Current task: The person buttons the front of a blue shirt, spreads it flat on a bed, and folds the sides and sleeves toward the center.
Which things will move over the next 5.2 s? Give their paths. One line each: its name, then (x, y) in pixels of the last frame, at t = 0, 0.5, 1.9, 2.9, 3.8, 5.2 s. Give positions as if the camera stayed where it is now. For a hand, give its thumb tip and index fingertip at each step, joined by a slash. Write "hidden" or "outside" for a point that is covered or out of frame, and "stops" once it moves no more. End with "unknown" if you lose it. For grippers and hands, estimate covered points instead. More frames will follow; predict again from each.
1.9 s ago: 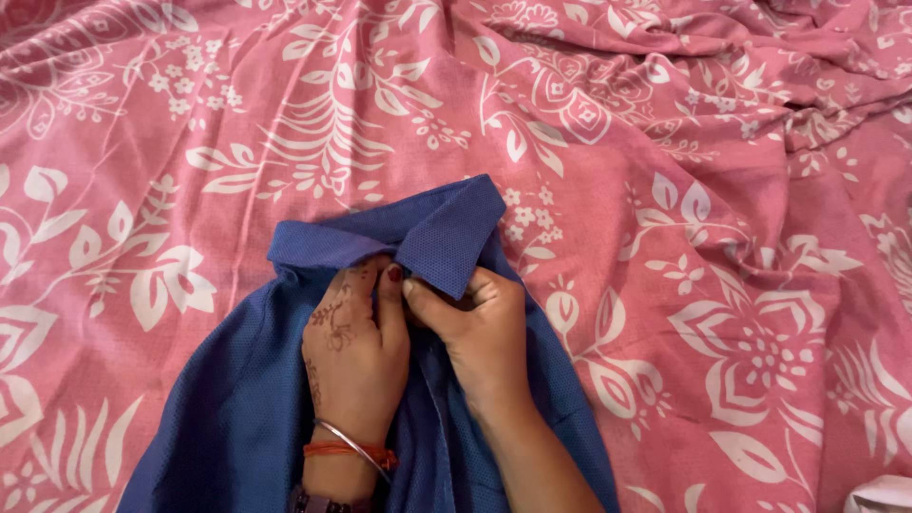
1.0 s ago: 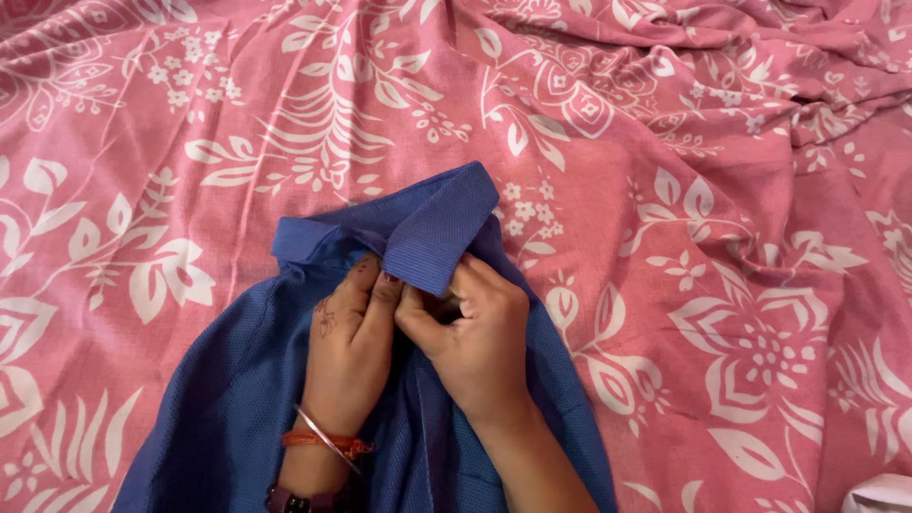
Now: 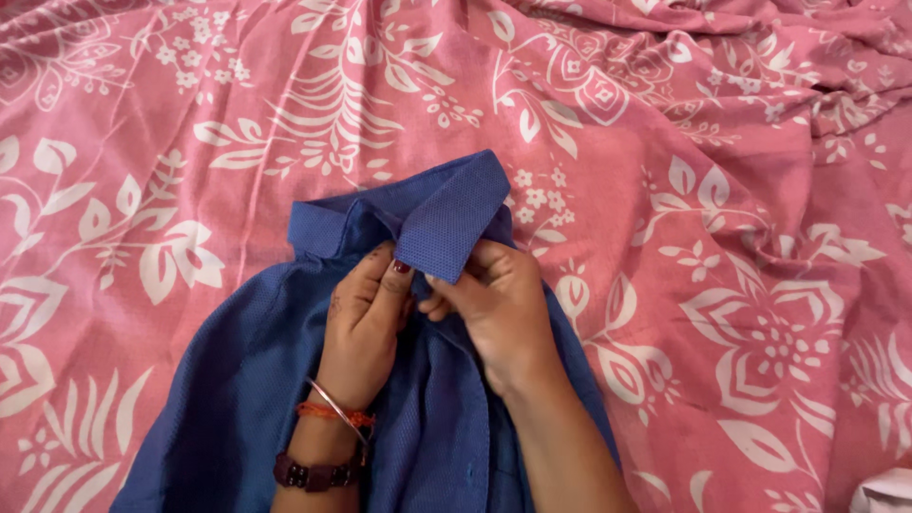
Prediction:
blue collared shirt: (399, 378) (380, 427) (390, 383) (390, 380) (383, 390) (383, 393)
left hand: (403, 262)/(425, 270) (410, 271)/(405, 245) (414, 333)/(384, 375) (403, 344)/(399, 347) (397, 340)/(392, 361) (407, 408)/(387, 408)
right hand: (431, 266)/(424, 260) (428, 258)/(436, 243) (466, 337)/(460, 337) (424, 352)/(423, 348) (414, 361)/(418, 357) (428, 408)/(441, 409)

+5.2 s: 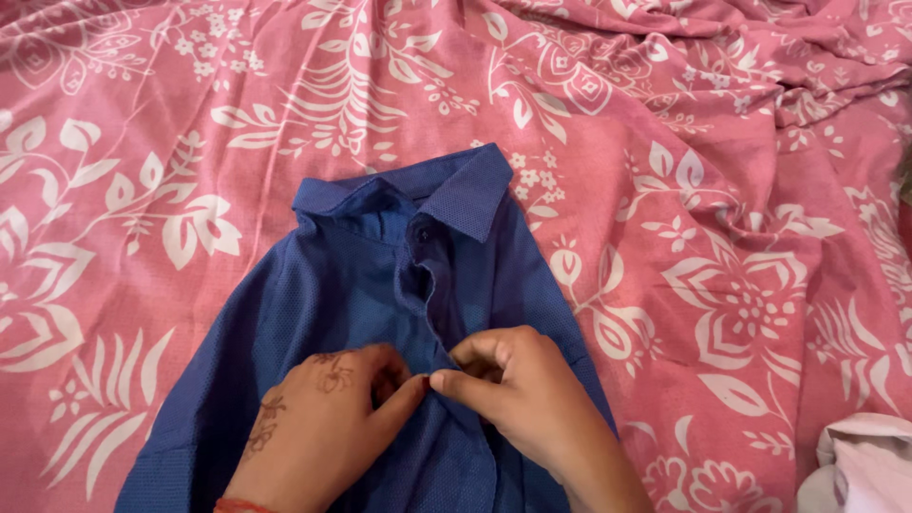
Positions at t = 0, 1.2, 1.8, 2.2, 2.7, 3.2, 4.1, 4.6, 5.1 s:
blue collared shirt: (396, 370) (375, 450) (401, 504) (393, 458) (388, 448) stops
left hand: (420, 383)/(399, 386) (402, 372)/(375, 354) (397, 455)/(396, 426) (384, 453)/(365, 455) (402, 463)/(382, 472) (392, 469)/(379, 476) (385, 469)/(379, 460) (382, 473)/(374, 456) (400, 473)/(383, 472)
right hand: (440, 382)/(450, 385) (410, 382)/(419, 375) (447, 436)/(467, 421) (431, 440)/(439, 437) (421, 447)/(433, 437) (413, 460)/(416, 447) (413, 474)/(411, 456) (448, 440)/(423, 445) (420, 465)/(407, 452)

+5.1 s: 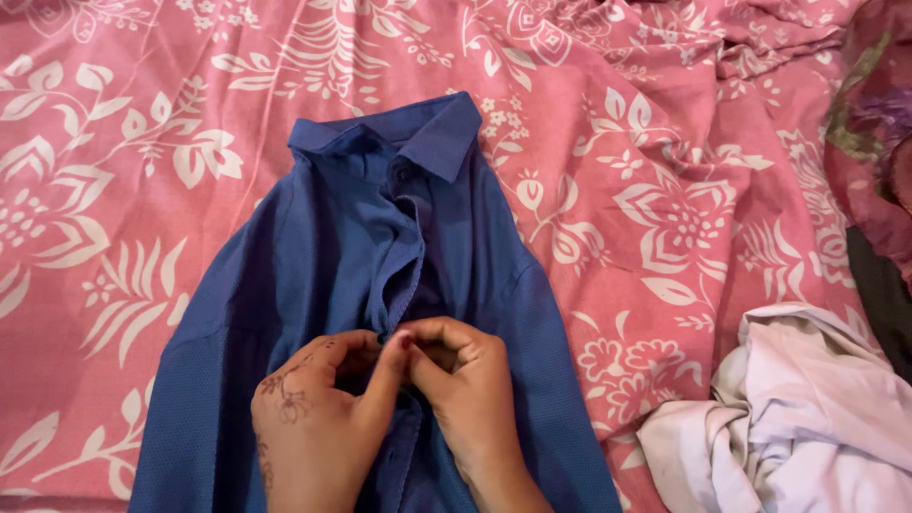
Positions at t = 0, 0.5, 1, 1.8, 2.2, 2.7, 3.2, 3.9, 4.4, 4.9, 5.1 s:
blue collared shirt: (375, 328) (380, 329) (375, 331) (379, 367) (388, 443) (389, 427) (391, 417) (379, 382) (381, 391) (385, 381) (352, 398)
left hand: (387, 339)/(374, 345) (374, 332)/(368, 348) (366, 333)/(373, 358) (385, 364)/(373, 336) (373, 375)/(359, 353) (403, 416)/(367, 420) (379, 381)/(374, 396) (355, 419)/(337, 458) (429, 478)/(414, 470) (405, 447)/(383, 464) (408, 309)/(384, 343)
right hand: (403, 342)/(393, 335) (388, 352)/(393, 351) (392, 356)/(400, 351) (390, 343)/(396, 323) (389, 409)/(386, 353) (411, 414)/(429, 396) (445, 360)/(440, 391) (414, 386)/(408, 366) (409, 414)/(403, 391) (418, 441)/(433, 481) (493, 355)/(485, 367)

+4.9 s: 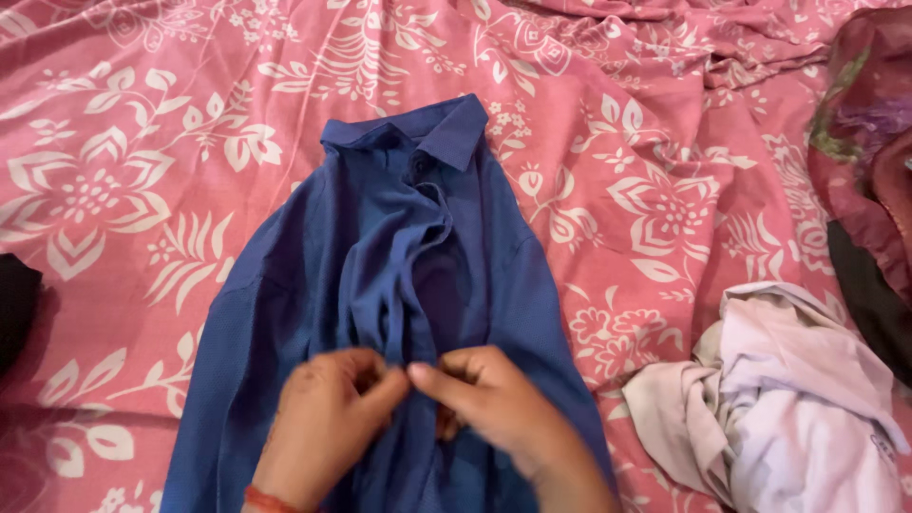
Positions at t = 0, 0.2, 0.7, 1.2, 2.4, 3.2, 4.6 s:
blue collared shirt: (392, 321) (364, 331) (386, 327) (382, 302) (391, 293) (389, 306) (382, 317)
left hand: (407, 369)/(388, 388) (411, 254)/(391, 285) (426, 324)/(422, 337) (419, 322)/(409, 337) (424, 316)/(412, 334) (412, 310)/(406, 319) (417, 276)/(390, 263)
right hand: (419, 375)/(431, 408) (483, 304)/(477, 314) (448, 315)/(452, 313) (440, 322)/(451, 320) (431, 331)/(428, 326) (427, 333)/(428, 329) (424, 331)/(440, 279)

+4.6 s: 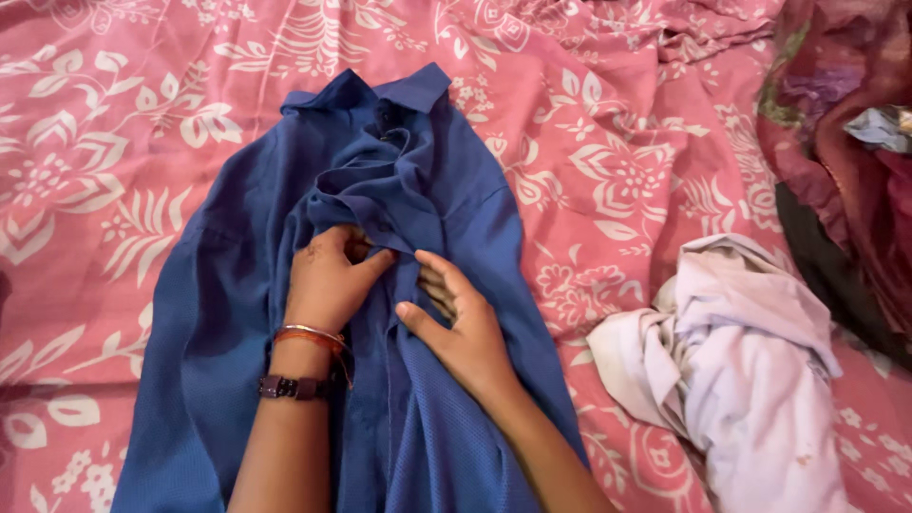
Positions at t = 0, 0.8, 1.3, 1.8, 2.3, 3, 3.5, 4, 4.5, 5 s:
left hand: (392, 250)/(364, 238) (409, 332)/(416, 326) (414, 343)/(409, 339) (389, 321)/(373, 329) (388, 325)/(359, 351) (373, 308)/(358, 334) (377, 303)/(358, 335) (372, 298)/(365, 313) (372, 293)/(364, 312) (363, 297)/(355, 313)
right hand: (398, 304)/(414, 253) (431, 274)/(430, 268) (442, 272)/(449, 266) (426, 313)/(417, 296) (411, 311)/(407, 292) (406, 304)/(429, 314) (393, 313)/(394, 313) (400, 305)/(398, 312) (393, 308)/(391, 313) (400, 301)/(387, 317)

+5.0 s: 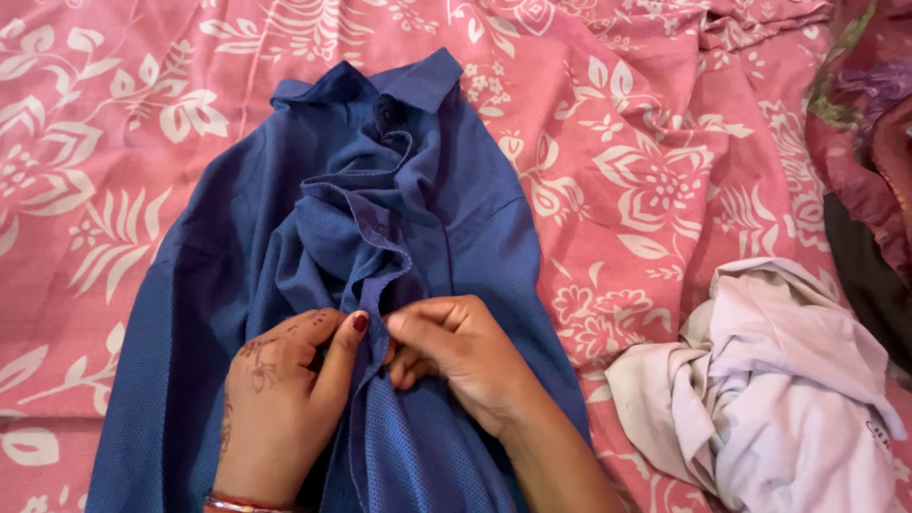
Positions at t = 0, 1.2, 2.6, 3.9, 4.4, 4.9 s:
blue collared shirt: (353, 292) (352, 288) (351, 328) (348, 304) (345, 306) (355, 319)
left hand: (356, 317)/(347, 332) (363, 320)/(361, 351) (404, 239)/(396, 251) (383, 339)/(381, 343) (369, 344)/(345, 336) (383, 347)/(374, 338)
right hand: (398, 321)/(383, 338) (378, 337)/(387, 333) (403, 309)/(419, 260) (416, 304)/(415, 291) (433, 298)/(428, 285) (431, 291)/(416, 287)

